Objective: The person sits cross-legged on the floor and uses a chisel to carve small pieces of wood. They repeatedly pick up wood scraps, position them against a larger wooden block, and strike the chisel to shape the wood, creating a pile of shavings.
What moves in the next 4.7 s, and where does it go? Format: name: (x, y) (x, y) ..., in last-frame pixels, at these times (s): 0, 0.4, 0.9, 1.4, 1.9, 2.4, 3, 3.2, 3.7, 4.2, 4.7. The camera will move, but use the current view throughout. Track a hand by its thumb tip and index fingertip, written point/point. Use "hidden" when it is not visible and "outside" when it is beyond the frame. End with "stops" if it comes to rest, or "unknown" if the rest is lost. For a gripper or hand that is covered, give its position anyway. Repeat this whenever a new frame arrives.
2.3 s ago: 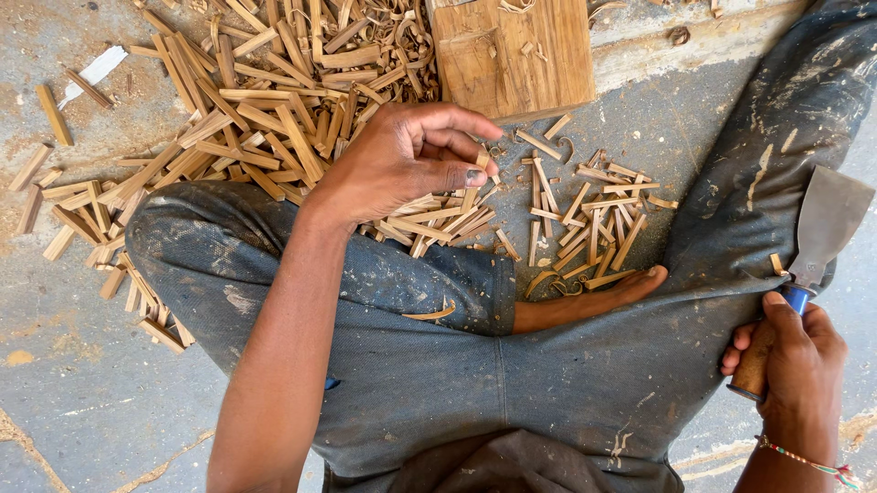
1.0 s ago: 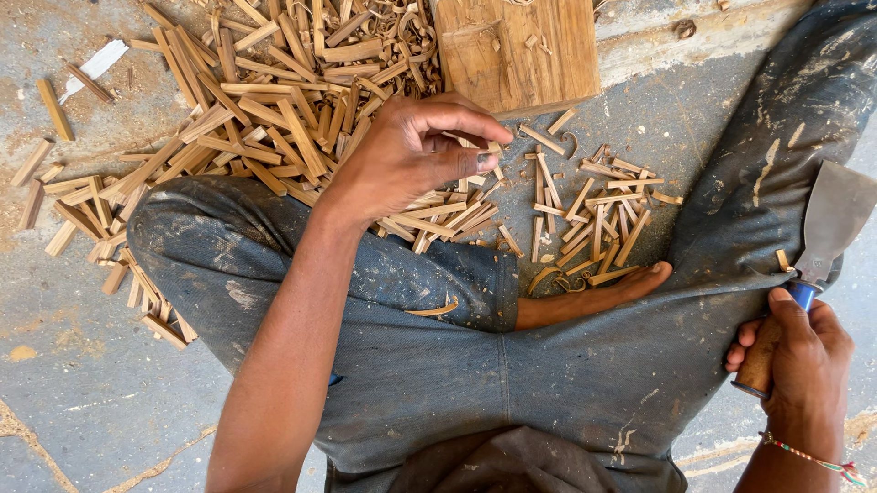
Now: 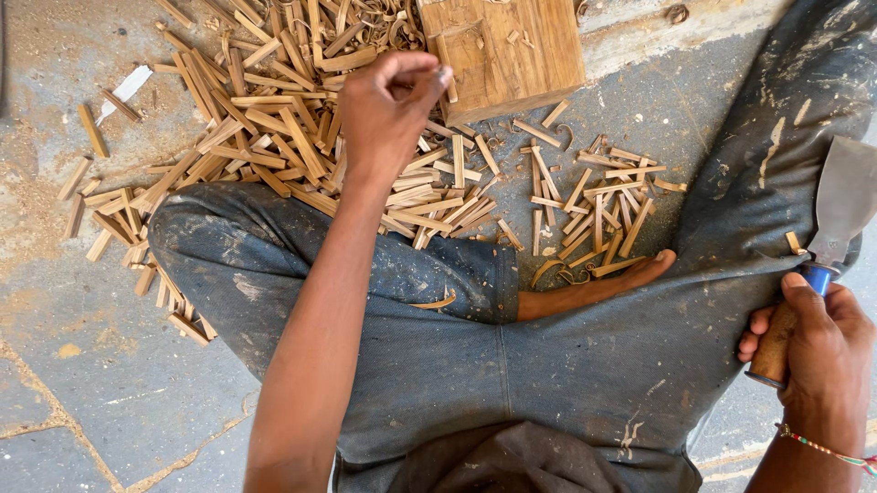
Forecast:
wide chisel with wooden handle and blue collar: (825, 257) (736, 243) (524, 248) (531, 238) (495, 224) (498, 225) (500, 223) (494, 207) (552, 138) (620, 239) (516, 222)
small pale wood strip: (449, 85) (454, 63) (460, 63) (455, 69) (449, 64) (448, 70) (452, 47) (452, 47) (452, 47) (454, 42) (457, 38)
left hand: (440, 77)/(436, 68) (453, 76)/(446, 74) (457, 62)/(447, 61) (460, 56)/(433, 73) (458, 52)/(428, 83) (448, 56)/(418, 70) (469, 239)/(493, 192) (462, 230)/(486, 178) (447, 156)/(457, 117) (448, 53)/(447, 52) (462, 159)/(455, 113)
right hand: (790, 280)/(793, 286) (697, 312)/(705, 272) (540, 320)/(534, 263) (552, 300)/(542, 250) (525, 279)/(506, 237) (532, 272)/(506, 242) (524, 263)/(499, 240) (513, 246)/(487, 239) (562, 208)/(531, 202) (631, 288)/(597, 259) (540, 268)/(510, 243)

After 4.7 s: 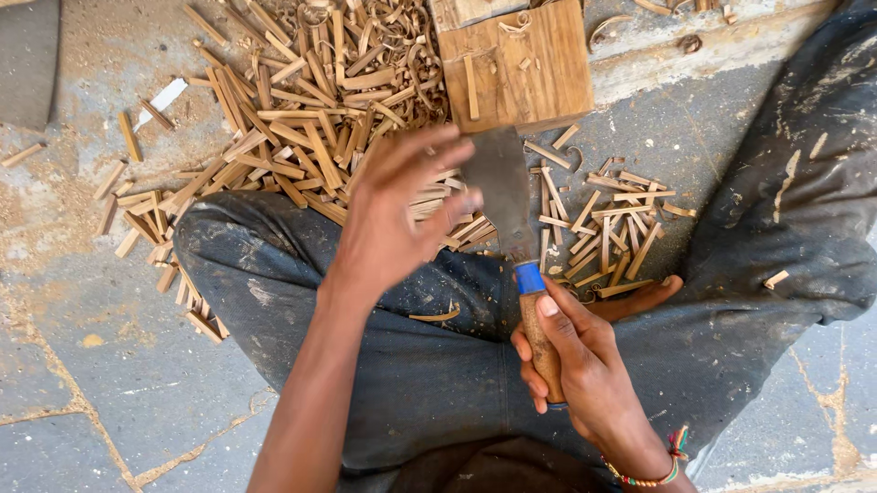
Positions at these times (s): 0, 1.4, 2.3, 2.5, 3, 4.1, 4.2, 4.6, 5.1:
wide chisel with wooden handle and blue collar: (523, 255) (660, 258) (517, 245) (498, 234) (491, 182) (633, 282) (617, 275) (537, 247) (497, 190)
small pale wood strip: (471, 86) (469, 91) (489, 96) (489, 96) hidden (486, 91) (482, 91) (476, 81) (476, 81)
left hand: (473, 194)/(468, 152) (478, 99)/(462, 89) (479, 239)/(489, 196) (474, 249)/(491, 212) (432, 169)/(491, 145) (475, 87)/(470, 88) (470, 84)/(469, 84) (485, 208)/(485, 164) (494, 221)/(490, 154)
right hand: (545, 300)/(518, 274) (672, 307)/(635, 297) (540, 294)/(507, 277) (519, 276)/(491, 259) (507, 221)/(488, 232) (634, 345)/(614, 299) (622, 336)/(599, 294) (563, 292)/(528, 280) (520, 226)/(493, 230)

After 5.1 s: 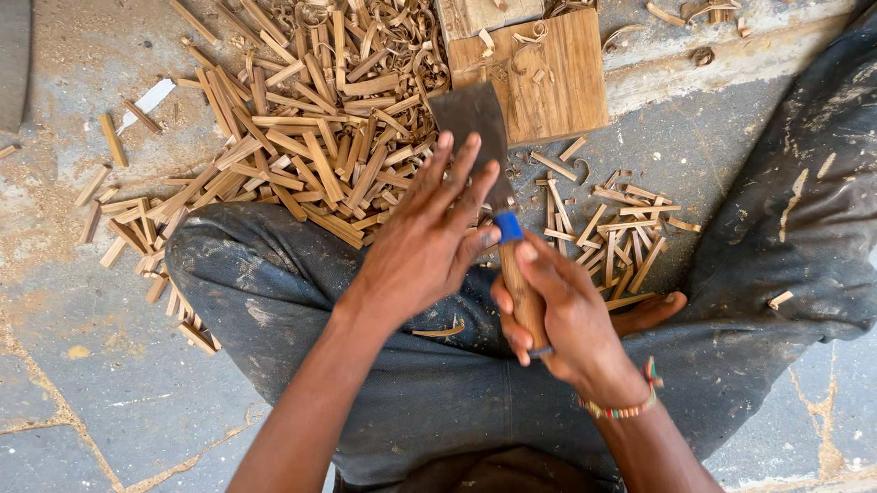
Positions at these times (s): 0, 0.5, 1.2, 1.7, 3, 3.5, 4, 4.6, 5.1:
wide chisel with wooden handle and blue collar: (503, 205) (642, 208) (844, 313) (841, 311) (849, 300) (848, 298) (841, 301) (660, 297) (596, 295)
small brown wood strip: hidden hidden hidden hidden (434, 97) (479, 80) (475, 106) (485, 95) (472, 102)
left hand: (498, 237)/(496, 166) (459, 119)/(450, 93) (655, 190)/(661, 135) (357, 119)/(325, 103) (419, 103)/(413, 83) (483, 103)/(477, 97) (471, 84)/(468, 88) (489, 107)/(483, 106) (461, 97)/(459, 91)
right hand: (526, 246)/(496, 246) (658, 281)/(616, 246) (823, 353)/(805, 341) (814, 349)/(802, 352) (791, 322)/(789, 345) (793, 320)/(808, 334) (790, 335)/(809, 334) (638, 375)/(658, 310) (600, 367)/(602, 306)

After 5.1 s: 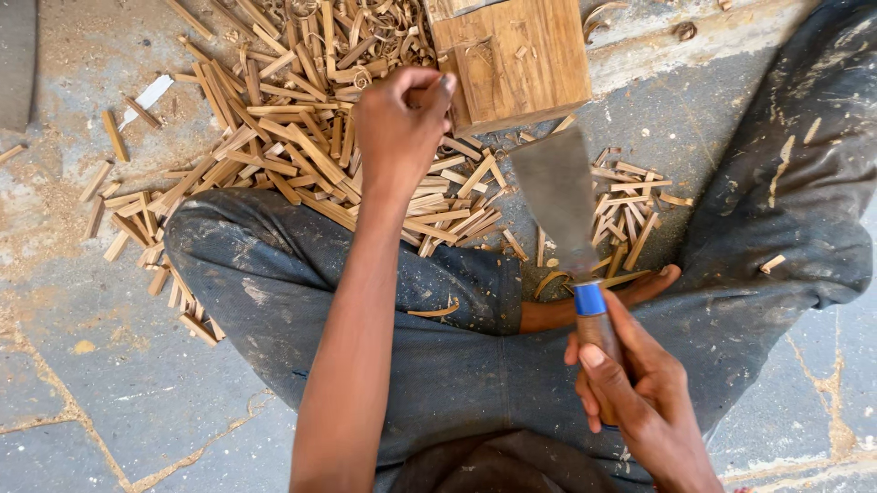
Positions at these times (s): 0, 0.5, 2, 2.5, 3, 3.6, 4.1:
wide chisel with wooden handle and blue collar: (585, 275) (510, 237) (688, 250) (579, 259) (507, 230) (490, 158) (695, 213)
small brown wood strip: (458, 90) (464, 79) (476, 69) (459, 85) (472, 70) (478, 74) (483, 76)
left hand: (446, 85)/(444, 80) (488, 261)/(498, 211) (484, 90)/(469, 80) (448, 65)/(445, 69) (487, 251)/(497, 210) (467, 182)/(498, 138) (499, 100)/(478, 80)
right hand: (591, 344)/(591, 286) (539, 286)/(519, 253) (704, 299)/(661, 269) (599, 314)/(578, 271) (531, 273)/(508, 244) (508, 195)/(484, 204) (675, 275)/(661, 247)

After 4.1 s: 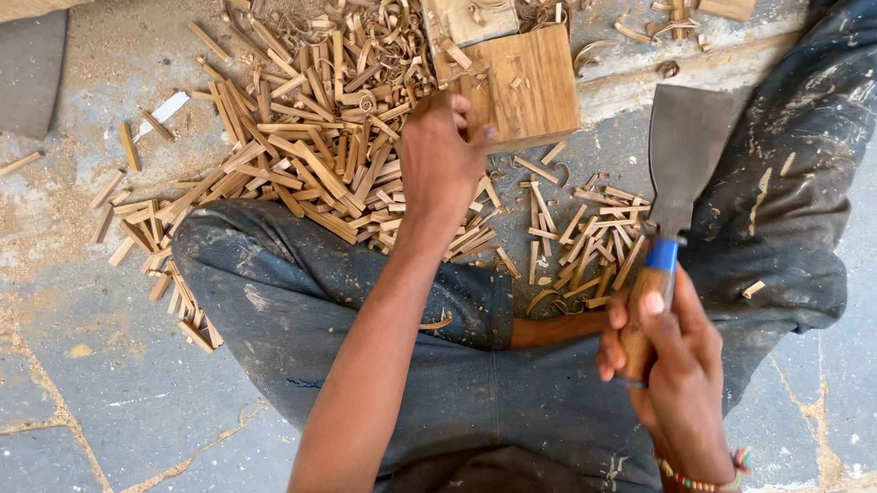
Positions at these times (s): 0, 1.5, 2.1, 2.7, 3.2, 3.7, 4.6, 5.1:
wide chisel with wooden handle and blue collar: (666, 233) (487, 254) (480, 235) (475, 238) (468, 174) (453, 214) (618, 282) (616, 279)
small brown wood strip: (473, 104) (469, 99) (469, 99) (469, 99) (469, 99) (469, 99) (486, 90) (477, 91)
left hand: (488, 126)/(469, 108) (467, 268)/(477, 231) (459, 236)/(477, 194) (446, 237)/(469, 198) (445, 185)/(467, 149) (395, 165)/(397, 138) (474, 120)/(471, 106) (469, 110)/(458, 86)
right hand: (647, 290)/(637, 264) (511, 303)/(491, 270) (501, 274)/(482, 249) (497, 281)/(474, 250) (485, 213)/(471, 188) (481, 255)/(461, 229) (627, 344)/(619, 300) (622, 339)/(613, 295)

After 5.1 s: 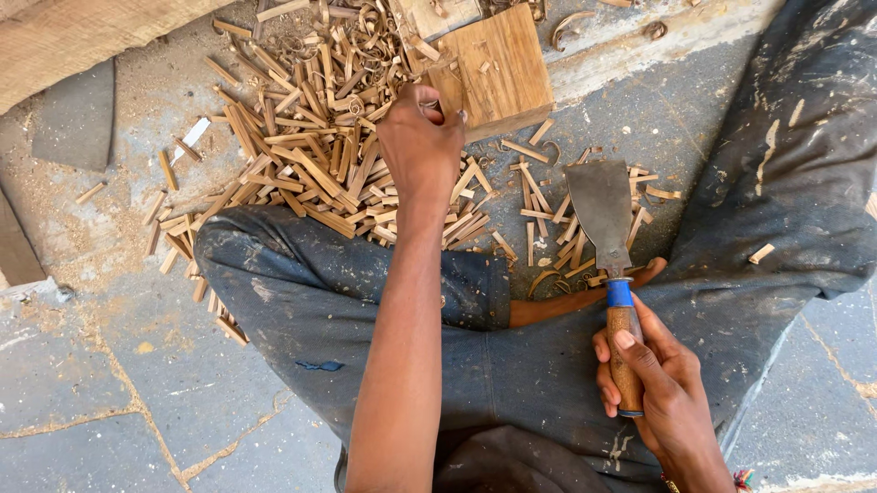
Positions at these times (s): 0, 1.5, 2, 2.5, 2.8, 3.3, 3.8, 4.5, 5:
wide chisel with wooden handle and blue collar: (617, 271) (610, 268) (610, 274) (610, 279) (611, 283) (578, 290) (491, 257) (481, 206) (474, 198)
left hand: (450, 115)/(436, 94) (450, 132)/(456, 117) unknown
right hand: (621, 335)/(619, 288) (617, 337)/(621, 291) (408, 223)/(410, 185) (430, 254)/(429, 213) (607, 337)/(608, 288) (578, 362)/(589, 307) (504, 316)/(504, 270) (492, 251)/(492, 232) (482, 242)/(484, 224)

